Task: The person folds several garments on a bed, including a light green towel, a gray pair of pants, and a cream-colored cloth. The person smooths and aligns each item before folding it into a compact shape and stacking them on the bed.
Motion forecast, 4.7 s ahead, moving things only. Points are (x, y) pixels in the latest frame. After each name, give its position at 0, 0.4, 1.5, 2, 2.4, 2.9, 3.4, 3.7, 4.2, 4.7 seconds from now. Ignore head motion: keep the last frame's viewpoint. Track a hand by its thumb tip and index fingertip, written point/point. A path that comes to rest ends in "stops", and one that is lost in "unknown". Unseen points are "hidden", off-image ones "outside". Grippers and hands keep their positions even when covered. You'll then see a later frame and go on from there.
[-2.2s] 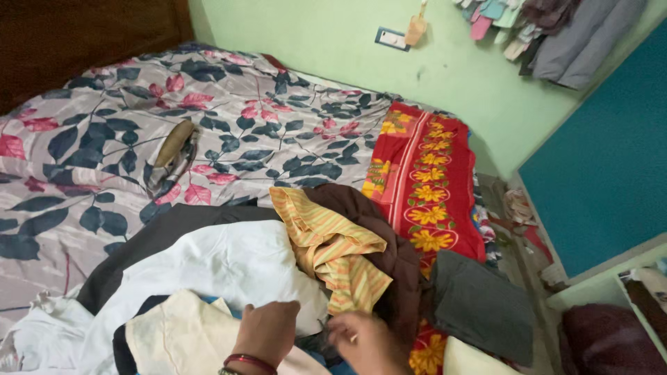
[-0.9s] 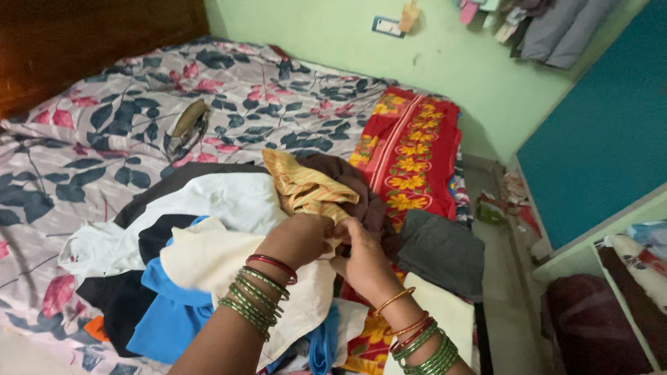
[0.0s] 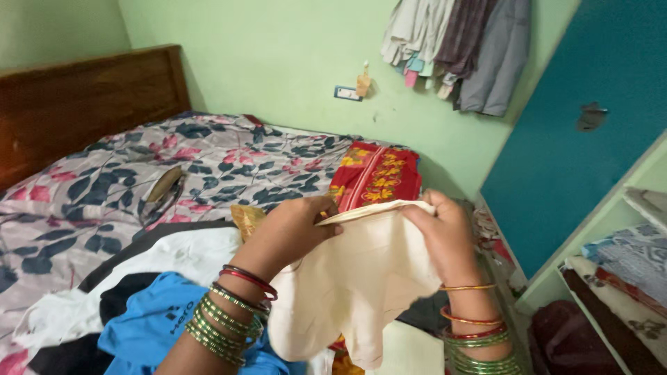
cream cloth with thin stripe: (352, 273) (318, 241) (260, 233) (236, 224) (273, 213) (274, 207) (269, 212) (285, 207) (293, 222) (310, 228)
left hand: (342, 230)/(333, 217) (281, 193)/(276, 180) (207, 151)/(202, 159) (244, 139)/(242, 123) (229, 153)/(227, 140) (313, 168)/(317, 151) (315, 147)/(322, 143) (315, 156)/(308, 160) (338, 223)/(334, 203) (302, 195)/(319, 179)
right hand: (406, 209)/(416, 218) (441, 201)/(459, 217) (435, 163)/(436, 167) (393, 149)/(399, 157) (443, 186)/(441, 194) (323, 174)/(326, 170) (319, 195)/(322, 187) (351, 167)/(356, 165) (376, 166)/(380, 165) (400, 164)/(399, 163)

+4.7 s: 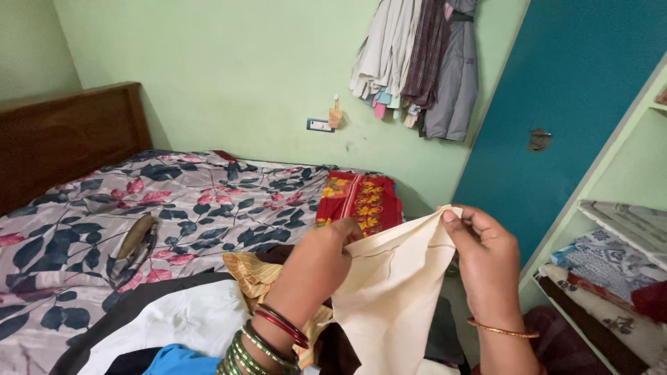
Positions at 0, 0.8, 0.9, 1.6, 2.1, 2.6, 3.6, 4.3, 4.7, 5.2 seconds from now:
cream cloth with thin stripe: (391, 302) (386, 295) (368, 286) (352, 292) (331, 284) (362, 283) (339, 282) (346, 260) (357, 252) (394, 275)
left hand: (343, 252)/(358, 232) (359, 238)/(332, 225) (354, 229)/(332, 210) (292, 212)/(282, 197) (257, 207)/(240, 195) (258, 208)/(258, 222) (312, 214)/(314, 198) (302, 211)/(292, 202) (293, 184)/(286, 190) (322, 248)/(322, 235)
right hand: (446, 213)/(440, 210) (471, 218)/(464, 217) (468, 217)/(460, 216) (429, 212)/(434, 197) (393, 233)/(375, 219) (399, 232)/(394, 202) (410, 263)/(407, 225) (411, 238)/(410, 227) (430, 206)/(424, 208) (442, 204)/(449, 194)

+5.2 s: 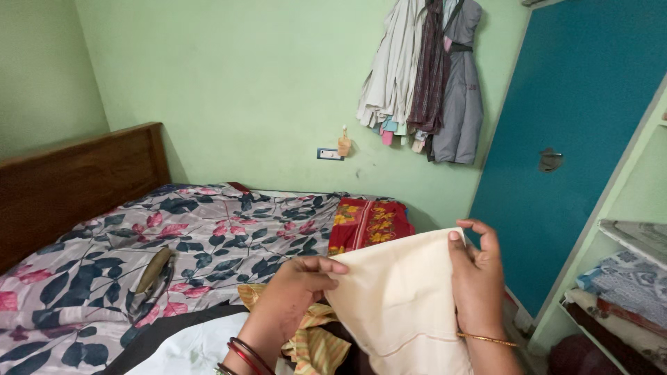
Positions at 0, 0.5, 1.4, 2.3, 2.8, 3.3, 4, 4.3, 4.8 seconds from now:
cream cloth with thin stripe: (406, 307) (391, 287) (370, 302) (369, 272) (383, 276) (321, 337) (321, 330) (317, 313) (338, 346)
left hand: (334, 281)/(333, 267) (330, 276)/(333, 224) (330, 286)/(332, 244) (310, 235)/(310, 234) (325, 250)/(316, 225) (324, 269)/(347, 269) (319, 269)/(326, 263) (304, 275)/(322, 268) (328, 276)/(335, 282)
right hand: (451, 234)/(457, 223) (447, 248)/(434, 249) (427, 292)/(415, 261) (430, 238)/(426, 240) (434, 235)/(447, 236) (351, 291)/(347, 282) (350, 303)/(352, 296) (360, 298)/(358, 292) (343, 329)/(345, 321)

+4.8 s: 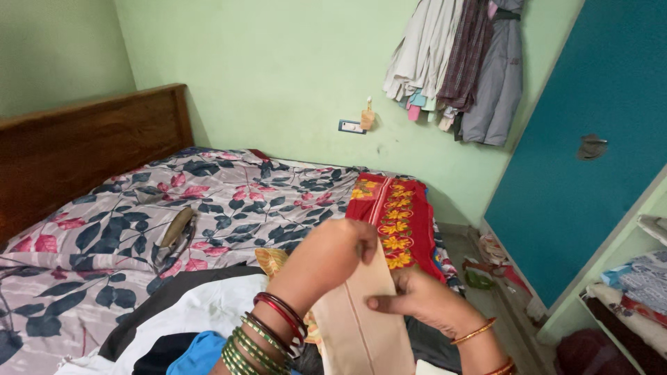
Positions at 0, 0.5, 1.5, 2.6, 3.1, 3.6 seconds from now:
cream cloth with thin stripe: (362, 318) (392, 279) (374, 277) (386, 297) (364, 252) (356, 270)
left hand: (357, 249)/(364, 255) (365, 224)/(331, 216) (363, 259)/(362, 213) (384, 283)/(383, 259) (355, 223)/(354, 213) (354, 230)/(343, 216)
right hand: (368, 301)/(368, 295) (415, 238)/(403, 238) (399, 290)/(384, 240) (390, 236)/(393, 226) (407, 235)/(387, 226) (378, 238)/(360, 233)

